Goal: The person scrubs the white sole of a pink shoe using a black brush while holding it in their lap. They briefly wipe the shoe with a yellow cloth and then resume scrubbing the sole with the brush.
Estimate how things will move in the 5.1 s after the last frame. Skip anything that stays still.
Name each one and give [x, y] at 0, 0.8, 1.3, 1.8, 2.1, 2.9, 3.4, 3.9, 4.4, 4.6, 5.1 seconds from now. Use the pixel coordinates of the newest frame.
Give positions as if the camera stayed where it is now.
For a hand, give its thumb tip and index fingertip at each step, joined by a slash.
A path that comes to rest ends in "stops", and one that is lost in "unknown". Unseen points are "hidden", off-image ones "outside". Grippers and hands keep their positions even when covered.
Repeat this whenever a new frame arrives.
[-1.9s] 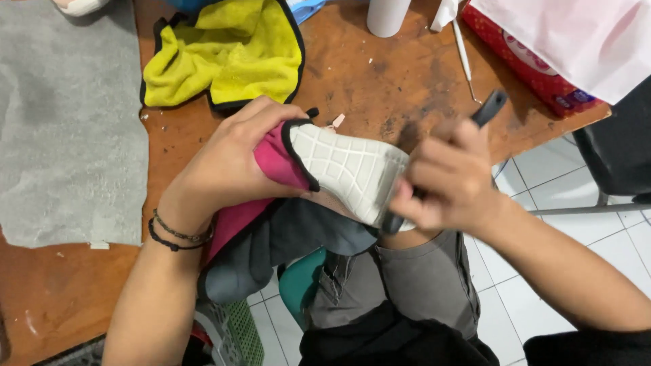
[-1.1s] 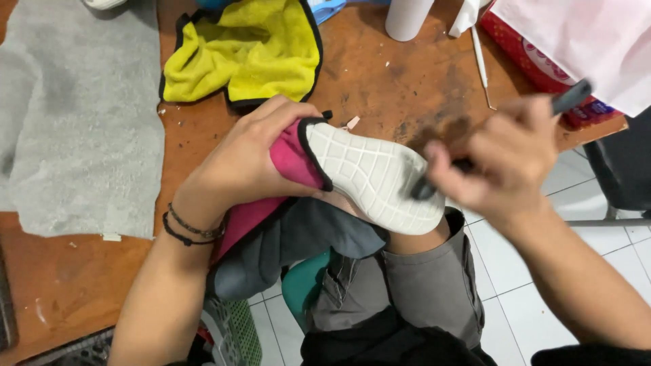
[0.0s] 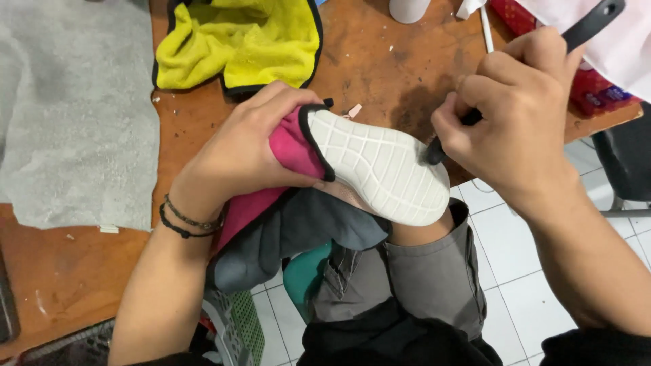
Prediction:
black scrubbing brush: [498, 97] [453, 165] [469, 149] [509, 95] [492, 85] [464, 71] [425, 144] [455, 78] [428, 149] [485, 74] [428, 130]
right hand: [450, 104]/[462, 132] [413, 154]/[439, 181] [432, 140]/[448, 167] [460, 95]/[473, 121] [448, 92]/[461, 118] [422, 81]/[442, 110] [379, 139]/[411, 159] [409, 88]/[432, 115] [391, 136]/[421, 155] [418, 91]/[449, 114] [393, 125]/[421, 145]

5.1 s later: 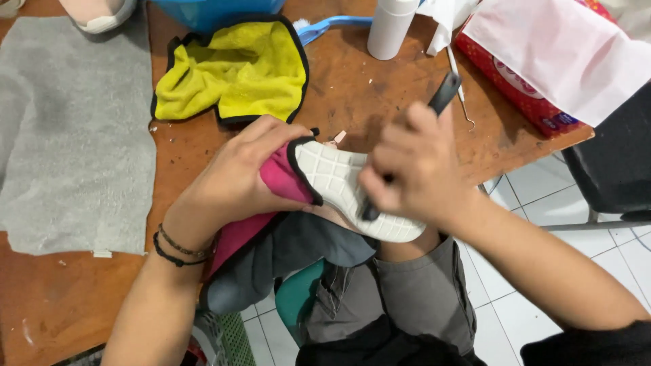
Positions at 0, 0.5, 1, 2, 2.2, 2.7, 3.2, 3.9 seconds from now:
black scrubbing brush: [403, 155] [457, 139] [444, 122] [459, 138] [468, 118] [460, 119] [454, 153] [455, 138]
right hand: [372, 150]/[397, 167] [411, 142]/[434, 171] [409, 120]/[429, 144] [425, 133]/[441, 160] [429, 118]/[444, 143] [423, 126]/[442, 152] [422, 148]/[436, 169] [416, 140]/[433, 160]

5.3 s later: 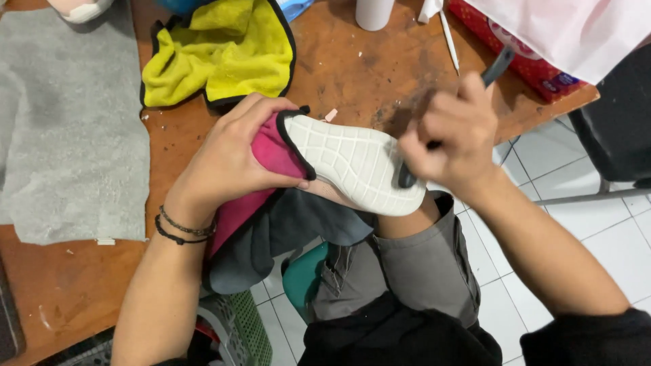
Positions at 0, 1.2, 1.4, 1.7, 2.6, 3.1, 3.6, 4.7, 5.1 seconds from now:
black scrubbing brush: [448, 127] [403, 141] [422, 92] [416, 83] [421, 77] [403, 142] [420, 94] [396, 144] [403, 123]
right hand: [421, 122]/[439, 148] [369, 133]/[396, 153] [385, 97]/[400, 117] [378, 94]/[398, 114] [382, 96]/[401, 116] [366, 133]/[393, 148] [387, 95]/[399, 119] [363, 135]/[388, 154] [370, 123]/[392, 139]

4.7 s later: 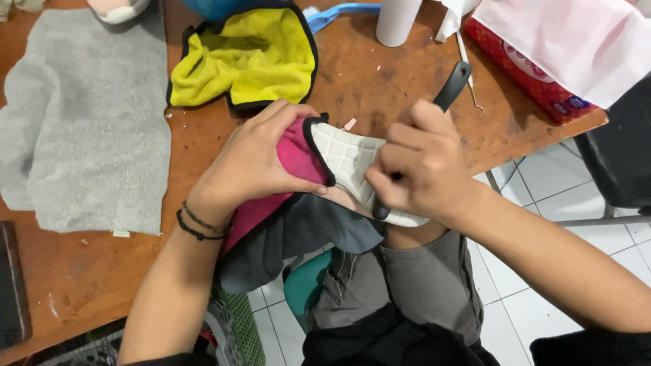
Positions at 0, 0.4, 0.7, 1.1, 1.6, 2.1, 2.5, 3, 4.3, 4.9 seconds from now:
pink shoe with white sole: [350, 165] [355, 164] [353, 164] [363, 164] [355, 170] [365, 171] [353, 167] [357, 169] [357, 164] [361, 165]
black scrubbing brush: [413, 151] [420, 132] [420, 130] [437, 91] [419, 151] [443, 110] [414, 159] [434, 160] [426, 168] [448, 169]
right hand: [381, 141]/[403, 161] [388, 129]/[408, 146] [387, 127]/[407, 145] [401, 103]/[414, 122] [389, 137]/[409, 157] [404, 115]/[413, 138] [392, 139]/[411, 162] [402, 148]/[424, 169] [383, 169]/[414, 186] [396, 169]/[423, 189]

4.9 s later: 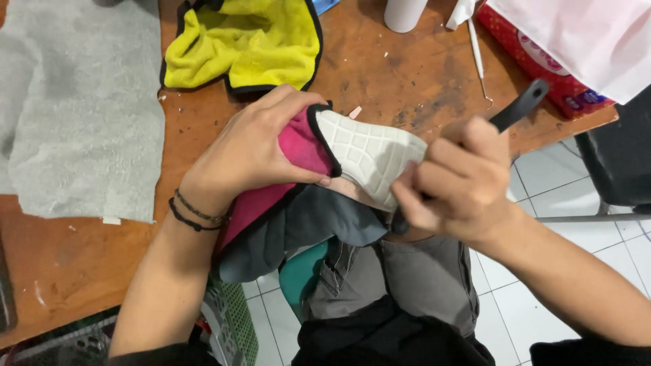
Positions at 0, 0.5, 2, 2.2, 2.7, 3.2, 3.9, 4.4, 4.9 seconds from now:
black scrubbing brush: [458, 166] [467, 118] [493, 116] [453, 173] [495, 124] [471, 145] [484, 83] [479, 144] [471, 150]
right hand: [403, 165]/[430, 186] [428, 118]/[446, 147] [452, 112]/[475, 150] [406, 166]/[433, 192] [442, 128]/[462, 159] [438, 140]/[454, 166] [438, 96]/[453, 118] [448, 134]/[460, 160] [434, 137]/[451, 164]

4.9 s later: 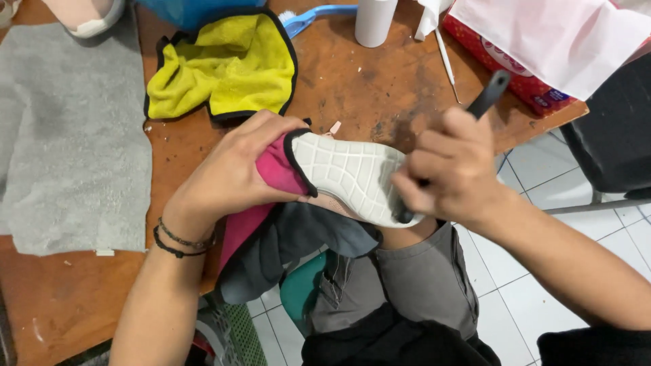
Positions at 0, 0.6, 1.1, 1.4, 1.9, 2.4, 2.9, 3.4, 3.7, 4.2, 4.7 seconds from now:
black scrubbing brush: [444, 157] [443, 142] [433, 143] [424, 143] [479, 99] [428, 134] [434, 126] [434, 124] [445, 136] [420, 100] [435, 131]
right hand: [407, 147]/[427, 171] [409, 135]/[434, 160] [389, 158]/[422, 174] [384, 157]/[418, 170] [425, 102]/[459, 132] [384, 156]/[423, 166] [394, 143]/[423, 161] [395, 139]/[429, 156] [401, 156]/[434, 167] [386, 121]/[412, 138] [397, 157]/[424, 162]

